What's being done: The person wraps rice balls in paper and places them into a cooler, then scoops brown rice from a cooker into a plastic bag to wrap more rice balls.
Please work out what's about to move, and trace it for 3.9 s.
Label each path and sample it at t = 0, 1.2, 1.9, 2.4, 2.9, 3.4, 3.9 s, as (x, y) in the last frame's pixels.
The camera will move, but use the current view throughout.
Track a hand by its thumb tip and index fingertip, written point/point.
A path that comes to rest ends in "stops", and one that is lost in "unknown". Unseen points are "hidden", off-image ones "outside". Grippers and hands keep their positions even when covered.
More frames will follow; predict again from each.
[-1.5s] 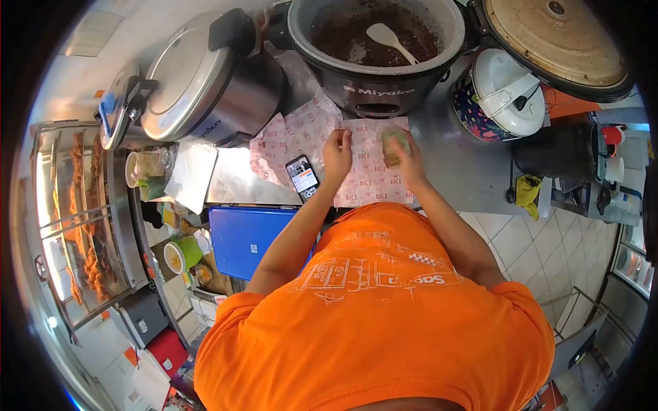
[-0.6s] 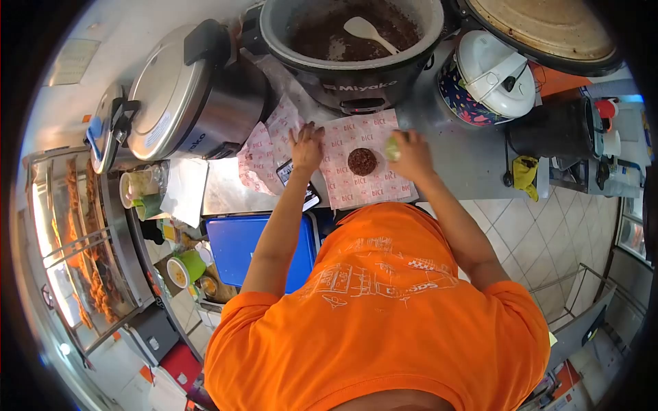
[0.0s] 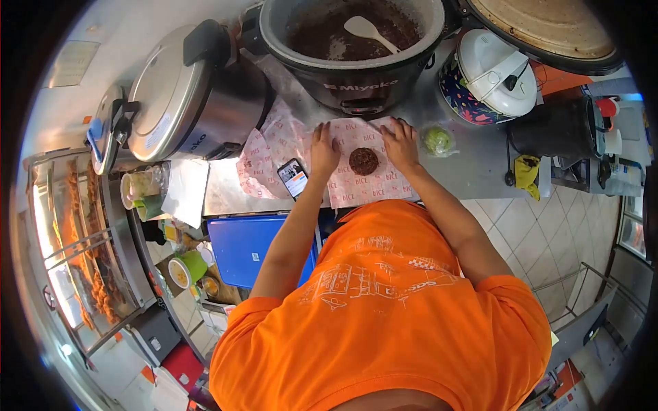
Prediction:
left hand: (334, 140)/(327, 123) (326, 131)/(327, 128) (335, 154)/(351, 133) (372, 193)/(374, 169) (368, 175)/(368, 165) (344, 163)/(341, 159) (352, 169)/(351, 162)
right hand: (386, 139)/(383, 126) (392, 138)/(393, 137) (398, 138)/(402, 117) (401, 174)/(410, 146) (381, 172)/(375, 153) (387, 152)/(387, 150) (386, 164)/(382, 155)

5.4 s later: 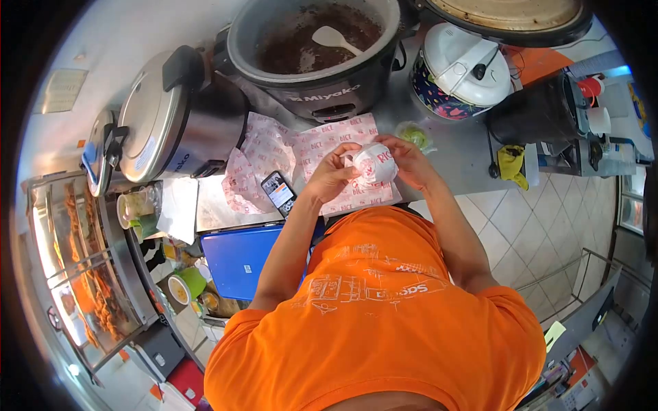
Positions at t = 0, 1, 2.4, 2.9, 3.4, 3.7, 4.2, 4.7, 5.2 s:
green plastic-lined cup mold: (413, 137) (413, 137) (351, 166) (343, 166) (326, 161) (325, 167) (296, 152) (234, 125) (223, 43)
white rice paddle: (335, 40) (335, 40) (332, 44) (280, 54) (290, 73) (286, 66) (330, 65) (297, 67) outside
pink printed rice wrapper: (374, 164) (427, 165) (437, 167) stops
left hand: (358, 171)/(359, 147) (418, 177)/(429, 164) (353, 182)/(351, 155) (338, 177)/(337, 155) (324, 168)/(325, 153) (322, 174)/(322, 156) (288, 145)/(299, 143) (201, 130)/(231, 110) (193, 43)/(220, 28)
right hand: (386, 152)/(377, 144) (442, 151)/(432, 151) (343, 51)/(354, 46) (302, 51)/(304, 54) (312, 64)/(312, 69) (296, 57)/(303, 57) (344, 62)/(350, 60) (304, 65)/(320, 67) outside/(324, 7)

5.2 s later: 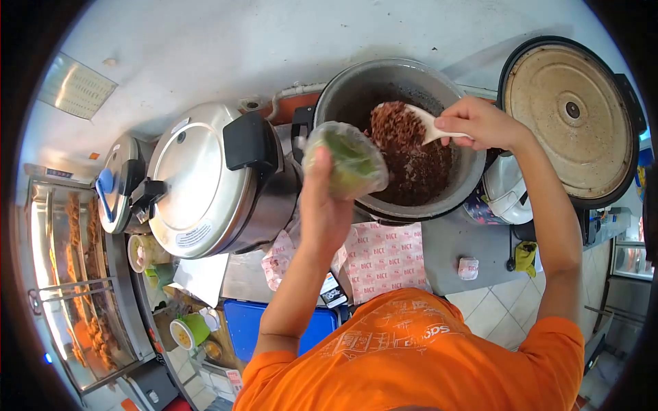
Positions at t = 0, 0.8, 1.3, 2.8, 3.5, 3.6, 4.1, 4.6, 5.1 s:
green plastic-lined cup mold: (345, 162) (288, 174) (290, 181) (309, 141) (292, 159) (289, 162) (293, 162) (321, 157) (375, 145)
white rice paddle: (417, 124) (418, 159) (375, 176) (361, 167) (390, 148) (402, 190) (393, 188) (398, 155) (386, 145)
left hand: (310, 150)/(338, 135) (246, 196)/(266, 159) (249, 204)/(264, 172) (262, 150)/(283, 119) unknown
right hand: (436, 129)/(449, 150) (426, 164)/(429, 162) (375, 169)/(387, 171) (384, 168)/(382, 168) (418, 153)/(413, 153) (427, 177)/(422, 178) (399, 188)/(403, 182) (418, 151)/(424, 162) (417, 190)/(424, 187)

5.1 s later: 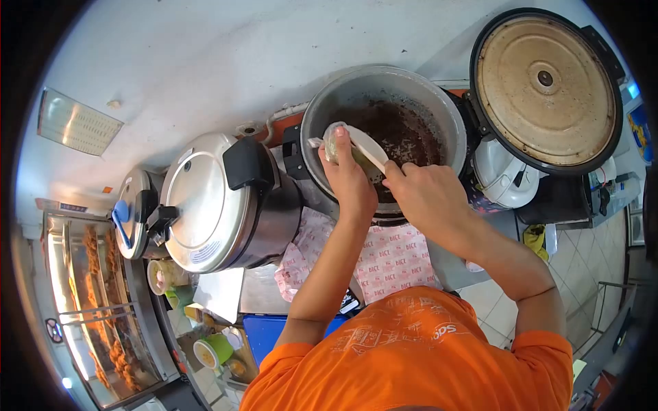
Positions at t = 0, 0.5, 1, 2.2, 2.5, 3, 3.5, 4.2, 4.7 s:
green plastic-lined cup mold: (347, 150) (348, 151) (345, 234) (390, 270) (433, 238) (448, 234) stops
white rice paddle: (368, 150) (366, 147) (383, 170) stops
brown rice ball: hidden hidden (339, 226) (387, 262) (392, 265) (392, 265) (392, 265) (399, 271) (398, 269)
left hand: (337, 132)/(341, 130) (338, 134)/(344, 127) (290, 225)/(322, 193) (368, 246)/(367, 235) (370, 249)/(371, 244) (365, 241)/(361, 233) (366, 242)/(365, 239) (392, 288)/(401, 271) (395, 281)/(399, 266)
right hand: (391, 184)/(399, 181) (395, 175)/(385, 160) (430, 149)/(421, 132) (395, 280)/(384, 261) (427, 248)/(432, 223) (411, 240)/(408, 232) (414, 246)/(415, 241) (419, 248)/(420, 233) (421, 248)/(416, 229)

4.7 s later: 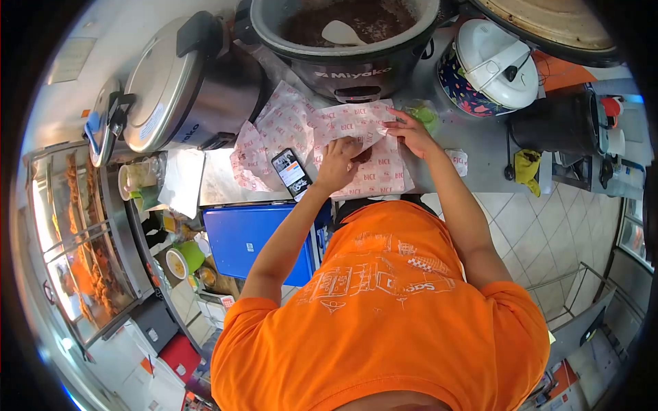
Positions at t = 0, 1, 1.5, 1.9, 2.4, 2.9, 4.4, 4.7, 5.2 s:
pink printed rice wrapper: (365, 146) (364, 150) (366, 153) (360, 153) (360, 149) (362, 151) (380, 154) (401, 147) (420, 159)
left hand: (355, 164)/(360, 147) (354, 169)/(362, 156) (366, 176)/(365, 162) (356, 168)/(348, 161) (343, 151)/(341, 148) (350, 165)/(348, 155) (373, 150)/(377, 125) (392, 151)/(384, 119) (420, 154)/(417, 143)
right hand: (389, 131)/(387, 113) (390, 145)/(392, 125) (388, 156)/(398, 134) (381, 162)/(380, 154) (381, 140)/(382, 136) (386, 160)/(379, 151) (405, 148)/(397, 134) (422, 136)/(413, 129) (442, 141)/(434, 146)

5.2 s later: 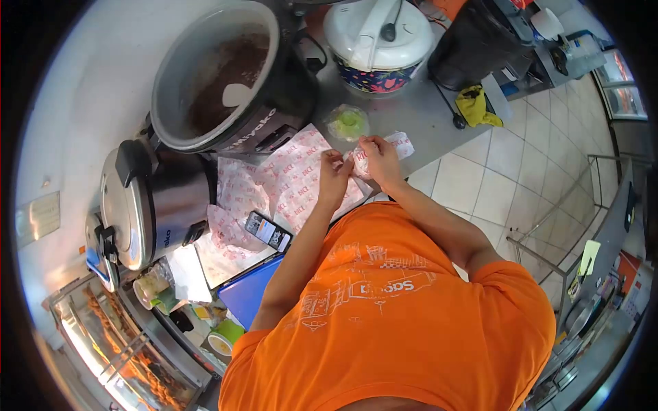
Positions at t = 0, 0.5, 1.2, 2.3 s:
green plastic-lined cup mold: (347, 124) (347, 124) (347, 124) (329, 160)
pink printed rice wrapper: (361, 162) (370, 153) (372, 155) hidden
left hand: (351, 161)/(344, 152) (373, 167)/(370, 146) (378, 166)/(362, 139) (312, 158)/(304, 135)
right hand: (362, 139)/(360, 145) (378, 135)/(364, 137) (388, 161)/(390, 129) (334, 145)/(314, 136)

